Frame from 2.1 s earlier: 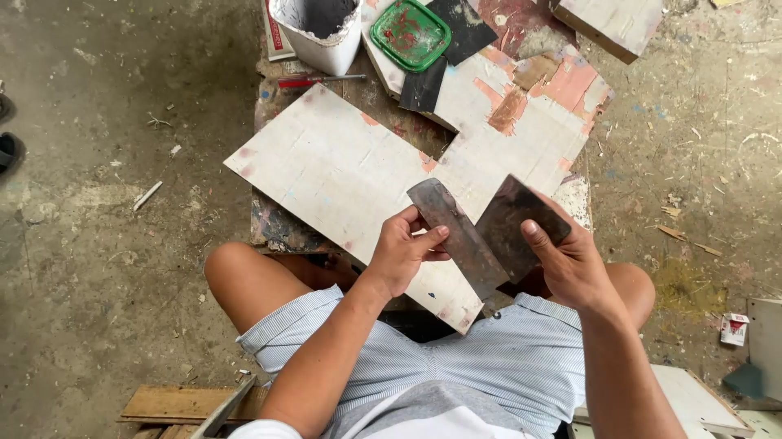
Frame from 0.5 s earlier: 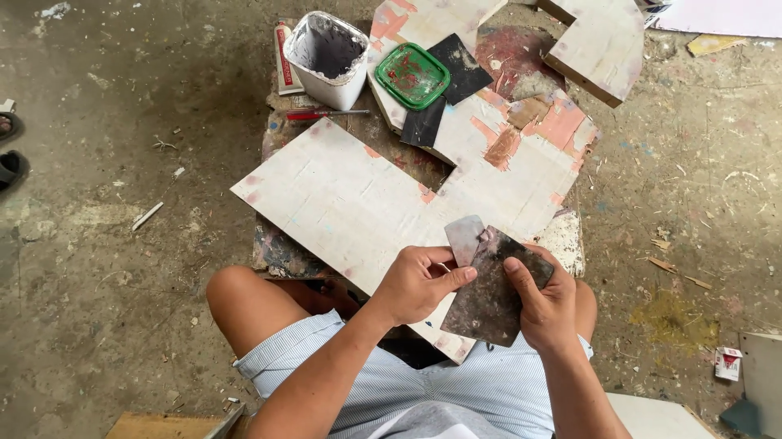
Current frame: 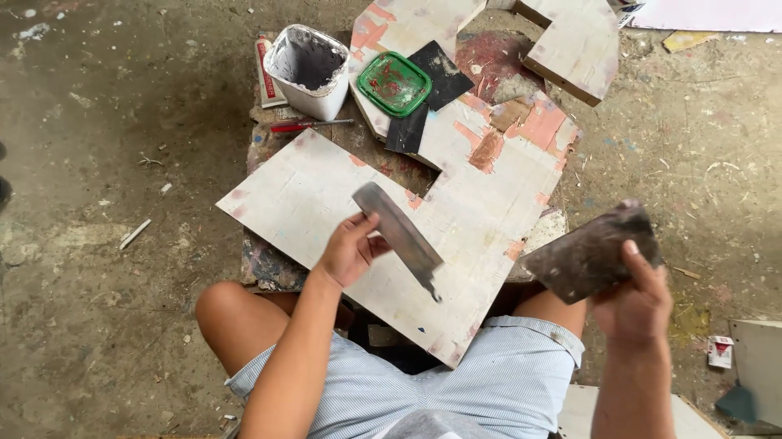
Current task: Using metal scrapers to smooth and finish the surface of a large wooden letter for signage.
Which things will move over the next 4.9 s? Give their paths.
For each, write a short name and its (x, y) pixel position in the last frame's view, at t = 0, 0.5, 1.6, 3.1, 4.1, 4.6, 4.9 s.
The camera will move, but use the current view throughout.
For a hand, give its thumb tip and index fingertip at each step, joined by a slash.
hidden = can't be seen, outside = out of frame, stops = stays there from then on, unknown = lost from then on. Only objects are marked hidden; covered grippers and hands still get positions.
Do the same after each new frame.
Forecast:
long narrow metal scraper blade with hook: (398, 235) (378, 220) (376, 222) (374, 225) (374, 223) stops
wide dark metal scraper plate: (593, 254) (616, 173) (576, 162) (575, 160) (604, 196) (566, 238) (563, 235)
left hand: (377, 218)/(386, 220) (360, 201)/(368, 198) (360, 202)/(365, 198) (359, 206)/(364, 202) (359, 203)/(365, 200) (359, 200)/(365, 195) (362, 198)/(368, 193)
right hand: (623, 250)/(626, 204) (618, 176)/(609, 153) (584, 172)/(572, 155) (585, 167)/(566, 156) (602, 201)/(584, 184) (561, 262)/(532, 245) (553, 257)/(524, 241)

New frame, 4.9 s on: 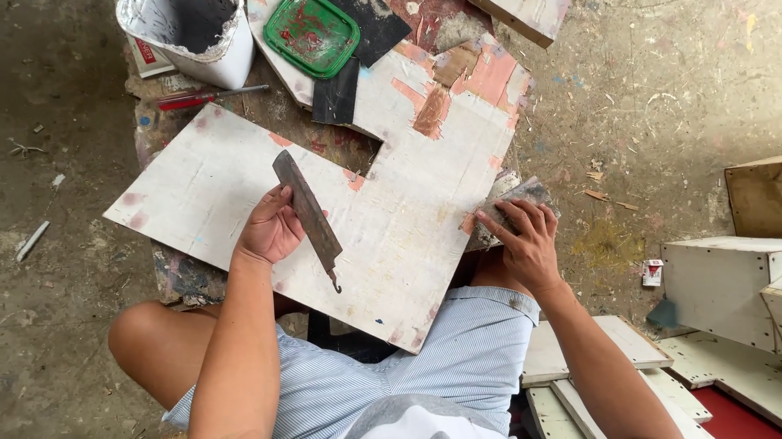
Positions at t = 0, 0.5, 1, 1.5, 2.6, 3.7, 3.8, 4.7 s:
wide dark metal scraper plate: (518, 207) (513, 213) (515, 222) (514, 230) (513, 221) (507, 225) (509, 229) (512, 221)
right hand: (509, 231)/(478, 218) (502, 244)/(477, 223) (514, 236)/(491, 215) (505, 251)/(472, 227) (511, 236)/(491, 213) (495, 247)/(476, 219) (494, 259)/(476, 226) (510, 233)/(488, 215)

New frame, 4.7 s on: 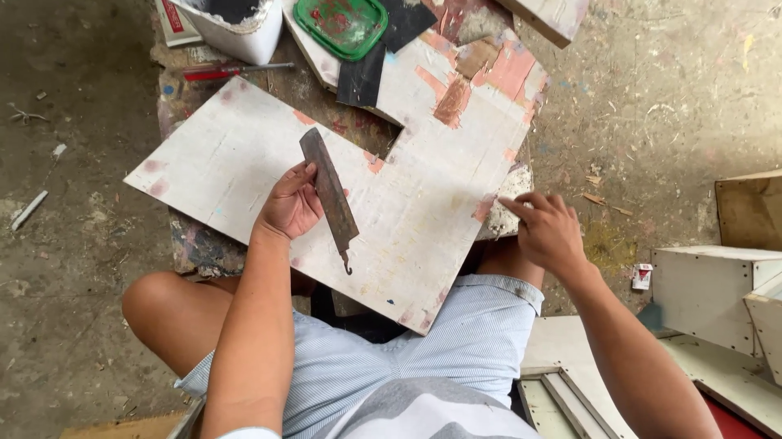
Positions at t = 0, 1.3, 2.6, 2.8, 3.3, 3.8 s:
long narrow metal scraper blade with hook: (330, 191) (329, 191) (329, 189) (329, 186) (441, 209) (422, 205)
wide dark metal scraper plate: (525, 210) (528, 213) (544, 206) (561, 201) (554, 186) (523, 196)
left hand: (315, 167)/(324, 162) (313, 166)/(322, 163) (316, 164)/(323, 160) (315, 162)/(320, 160) (406, 175)/(416, 192) (393, 181)/(396, 213)
right hand: (523, 221)/(502, 203) (531, 222)/(503, 205) (557, 208)/(571, 180) (574, 206)/(590, 171) (582, 194)/(603, 167) (561, 197)/(592, 148)

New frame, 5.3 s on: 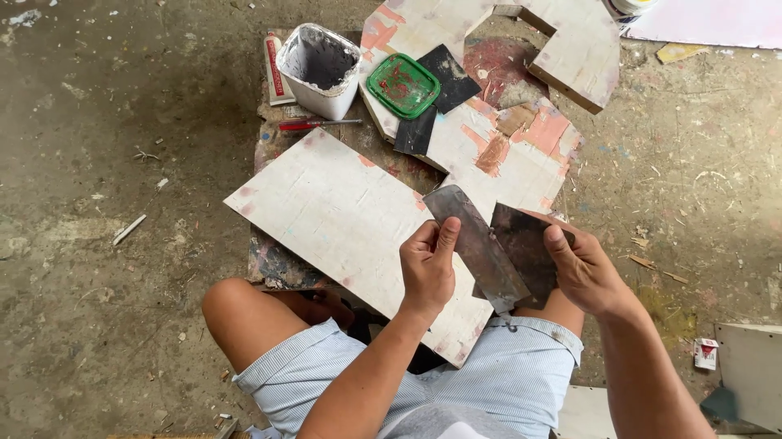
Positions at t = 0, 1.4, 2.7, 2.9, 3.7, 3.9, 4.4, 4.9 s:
long narrow metal scraper blade with hook: (478, 249) (474, 233) (381, 232) (380, 231) (425, 202) (446, 205) (439, 281) (294, 268)
wide dark metal scraper plate: (532, 250) (570, 234) (583, 218) (557, 241) (489, 258) (488, 256) (507, 237) (530, 303)
left hand: (454, 223)/(451, 254) (437, 211)/(447, 237) (369, 202)/(377, 211) (370, 201)/(377, 210) (406, 204)/(414, 208) (440, 210)/(448, 220) (444, 249)/(400, 265) (256, 245)/(264, 241)
right hand: (554, 235)/(528, 251) (594, 232)/(592, 223) (594, 207)/(589, 194) (571, 235)/(568, 223) (496, 244)/(499, 239) (492, 241)/(493, 240) (520, 220)/(523, 211) (546, 287)/(536, 278)

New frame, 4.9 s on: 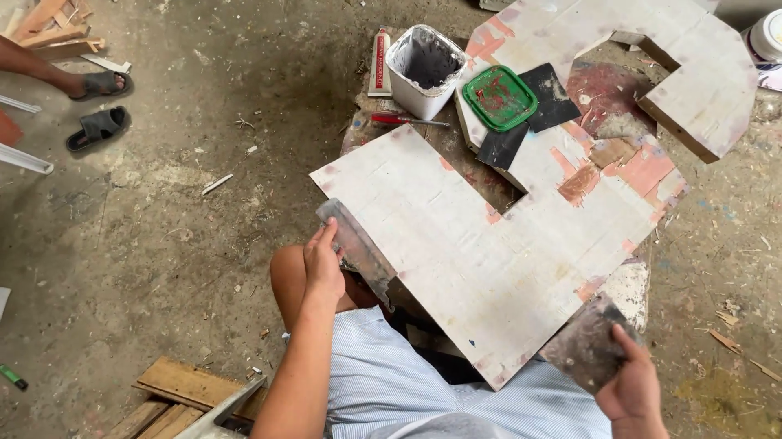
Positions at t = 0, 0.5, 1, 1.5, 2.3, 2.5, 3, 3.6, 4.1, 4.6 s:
long narrow metal scraper blade with hook: (358, 249) (372, 247) (372, 219) (421, 200) (412, 207) (411, 204) (405, 197) stops
wide dark metal scraper plate: (590, 343) (558, 337) (540, 328) (615, 321) (530, 343) (594, 342) (661, 321) (696, 288) (690, 262) (561, 215)
left hand: (331, 220)/(337, 219) (346, 219)/(346, 220) (352, 186)/(357, 181) (411, 168)/(424, 169) (404, 172)/(419, 171) (402, 169)/(417, 167) (403, 165)/(423, 166) stops
right hand: (613, 330)/(601, 319) (574, 317)/(588, 315) (558, 309)/(544, 303) (632, 315)/(633, 310) (542, 353)/(515, 332) (593, 349)/(573, 323) (660, 328)/(646, 298) (702, 296)/(680, 264) (696, 274)/(678, 242) (569, 220)/(556, 205)

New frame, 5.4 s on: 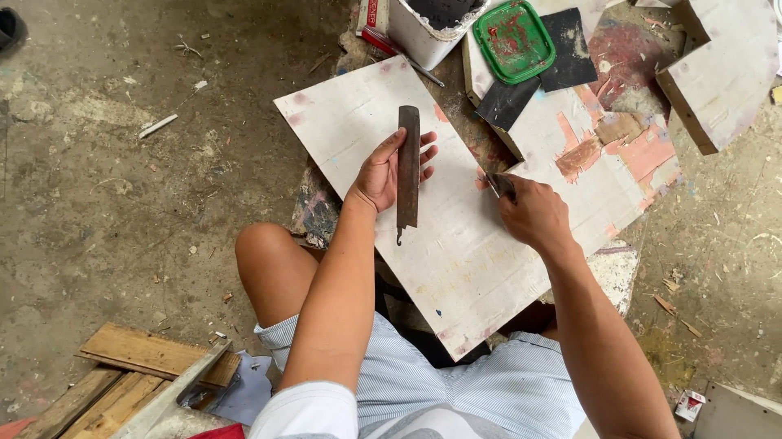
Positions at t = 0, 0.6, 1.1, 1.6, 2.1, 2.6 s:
wide dark metal scraper plate: (497, 187) (482, 197) (479, 205) (489, 212) (500, 187) (493, 186)
right hand: (508, 200)/(503, 193) (477, 217)/(484, 185) (476, 222)/(479, 191) (484, 229)/(475, 201) (511, 199)/(501, 178) (502, 202)/(489, 183)

